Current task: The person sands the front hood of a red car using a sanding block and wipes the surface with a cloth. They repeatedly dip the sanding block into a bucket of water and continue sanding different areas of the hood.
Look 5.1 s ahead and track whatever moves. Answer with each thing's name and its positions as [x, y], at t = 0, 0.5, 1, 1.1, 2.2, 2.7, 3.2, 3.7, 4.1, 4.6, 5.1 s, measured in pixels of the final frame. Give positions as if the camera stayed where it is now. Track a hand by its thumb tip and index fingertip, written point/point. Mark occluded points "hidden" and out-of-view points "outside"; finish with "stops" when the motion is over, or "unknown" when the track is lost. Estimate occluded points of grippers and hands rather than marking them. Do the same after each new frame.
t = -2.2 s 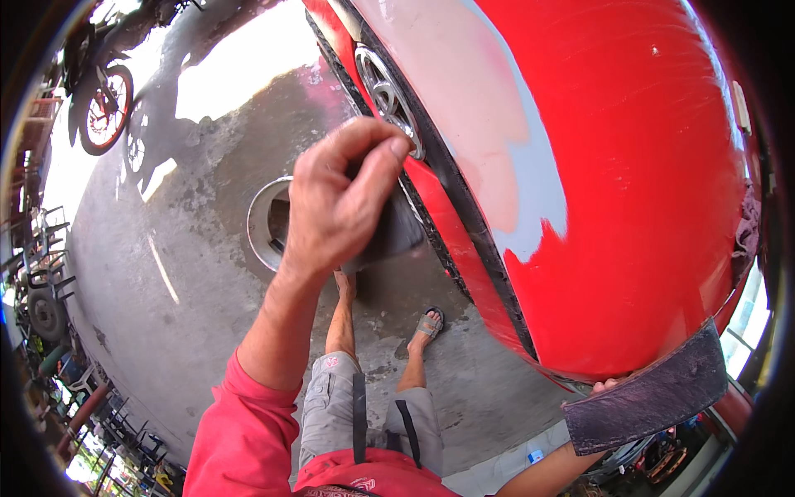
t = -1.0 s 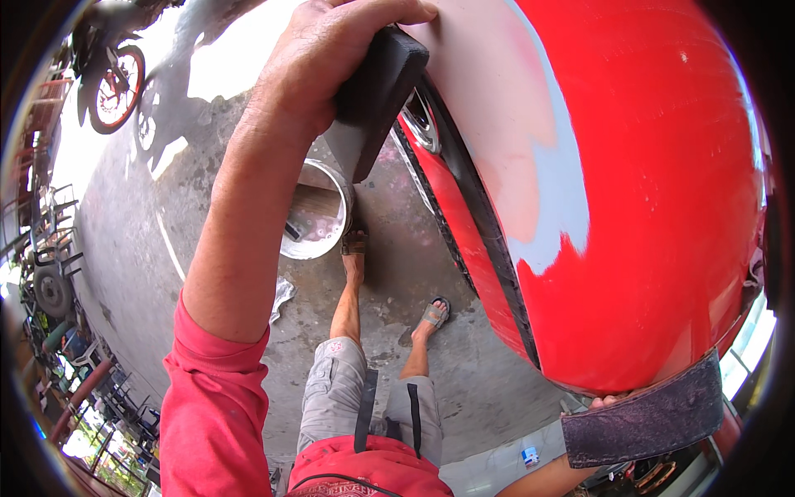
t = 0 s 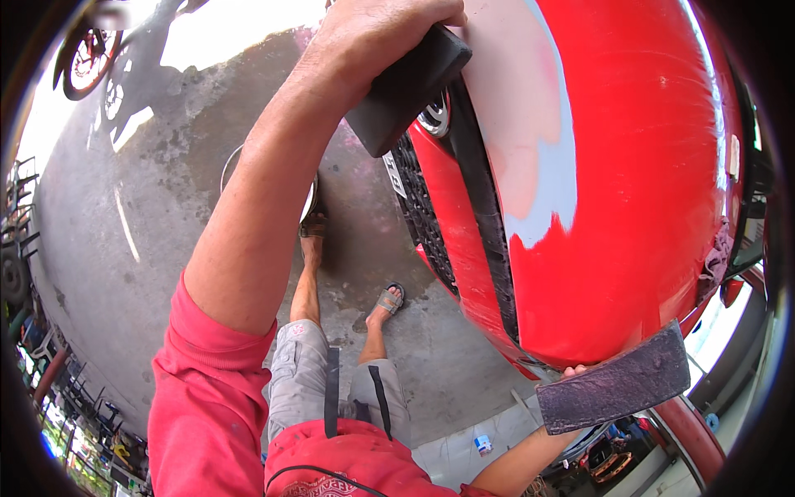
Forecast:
small black sanding pad: [407, 89] [405, 61] [449, 169] [445, 170] [343, 164] [261, 213] [284, 215] [265, 216] [269, 215] [281, 190] [281, 190]
long sanding block with handle: [615, 385] [617, 390] [617, 394] [615, 392] [609, 404] [613, 382] [614, 382] [613, 381] [611, 384] [602, 377] [598, 387]
left hand: [465, 8]/[443, 24] outside/[421, 4] [494, 107]/[421, 108] [485, 104]/[421, 106] [317, 79]/[337, 112] [231, 178]/[253, 191] [261, 178]/[277, 196] [243, 173]/[255, 193] [248, 178]/[253, 196] [302, 199]/[297, 210] [349, 234]/[340, 237]
right hand: [546, 394]/[573, 370] [559, 400]/[587, 376] [552, 399]/[577, 379] [554, 396]/[575, 377] [608, 405]/[606, 378] [580, 403]/[586, 373] [571, 391]/[582, 372] [598, 399]/[595, 367] [607, 401]/[589, 373] [590, 401]/[578, 366] [572, 395]/[566, 371]

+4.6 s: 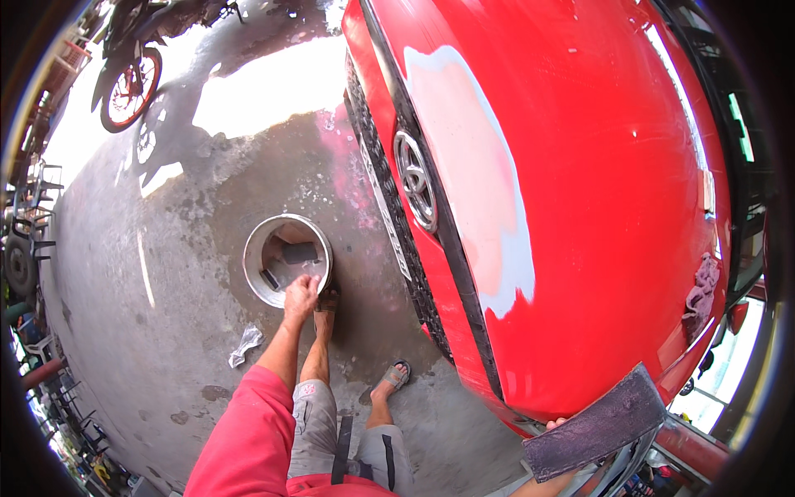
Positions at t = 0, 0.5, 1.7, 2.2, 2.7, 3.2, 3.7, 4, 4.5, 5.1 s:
long sanding block with handle: [596, 429] [597, 439] [301, 257] [296, 266] [401, 207] [418, 185] [443, 210] [491, 319] [468, 259] [410, 244]
white soap bar: [708, 191] [708, 191] [708, 191] [708, 191] [708, 191] [708, 191] [708, 191] [708, 191] [653, 164] [431, 250]
left hand: [317, 277]/[312, 286] [359, 311]/[351, 313] [304, 271]/[294, 267] [287, 251]/[285, 248] [373, 200]/[337, 161] [412, 169]/[373, 133] [424, 196]/[390, 151] [480, 308]/[457, 264] [450, 244]/[429, 191] [361, 223]/[374, 181]
right hand: [587, 451]/[572, 421] [570, 450]/[564, 429] [608, 301]/[681, 221] unknown

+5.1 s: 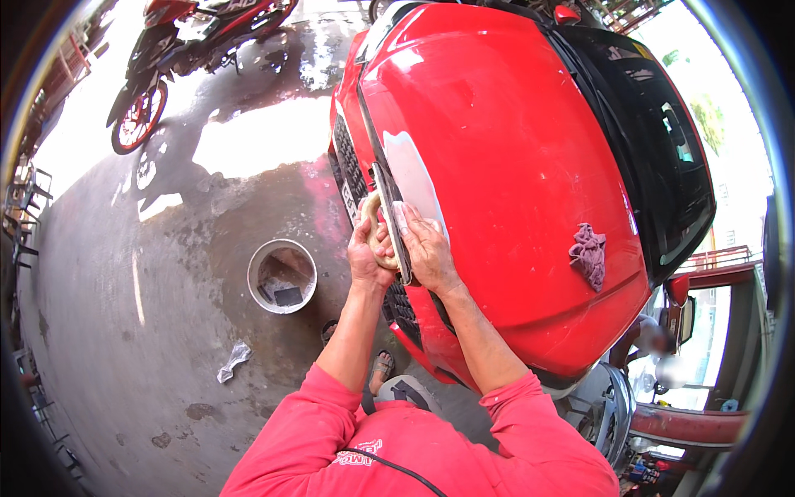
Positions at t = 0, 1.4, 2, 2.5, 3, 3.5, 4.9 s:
long sanding block with handle: [388, 227] [430, 280] [425, 230] [407, 165] [404, 134] [399, 124] [407, 148]
white soap bar: [400, 216] [562, 210] stops
purple cloth: [589, 255] [589, 255] [499, 183] [514, 162] stops
left hand: [364, 216]/[370, 197] [418, 265]/[405, 240] [414, 210]/[396, 189] [400, 152]/[386, 130] [394, 118]/[384, 98] [394, 113]/[387, 91] [406, 141]/[390, 117]
right hand: [404, 228]/[401, 203] [551, 237]/[584, 211] [465, 174]/[471, 155] [482, 174]/[496, 149] [480, 174]/[495, 151] [481, 177]/[497, 153] [485, 180]/[499, 154]

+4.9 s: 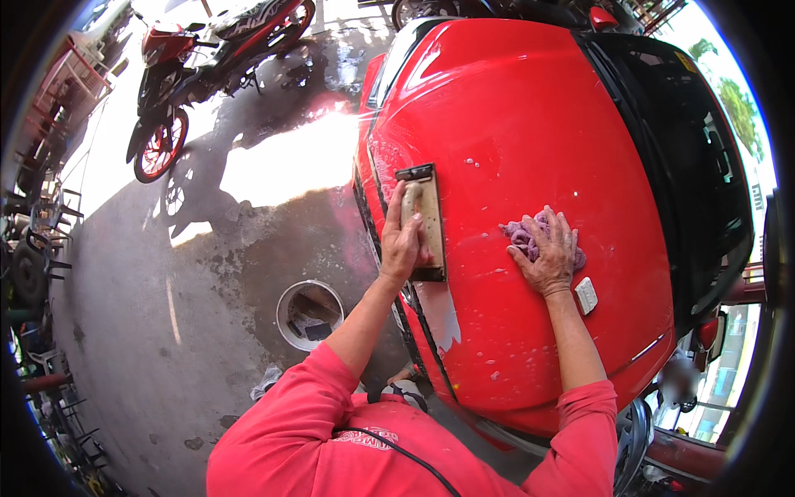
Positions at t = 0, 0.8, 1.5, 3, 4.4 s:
long sanding block with handle: [421, 222] [392, 135] [405, 255] [447, 333] [452, 267]
purple cloth: [538, 242] [536, 235] [540, 244] [563, 364] [562, 361]
left hand: [419, 216]/[402, 183] [376, 106]/[363, 92] [390, 247]/[378, 222] [438, 326]/[421, 302] [446, 251]/[426, 226]
right hand: [509, 251]/[527, 219] [501, 246]/[521, 213] [506, 252]/[527, 219] [535, 360]/[551, 342] [536, 355]/[552, 337]

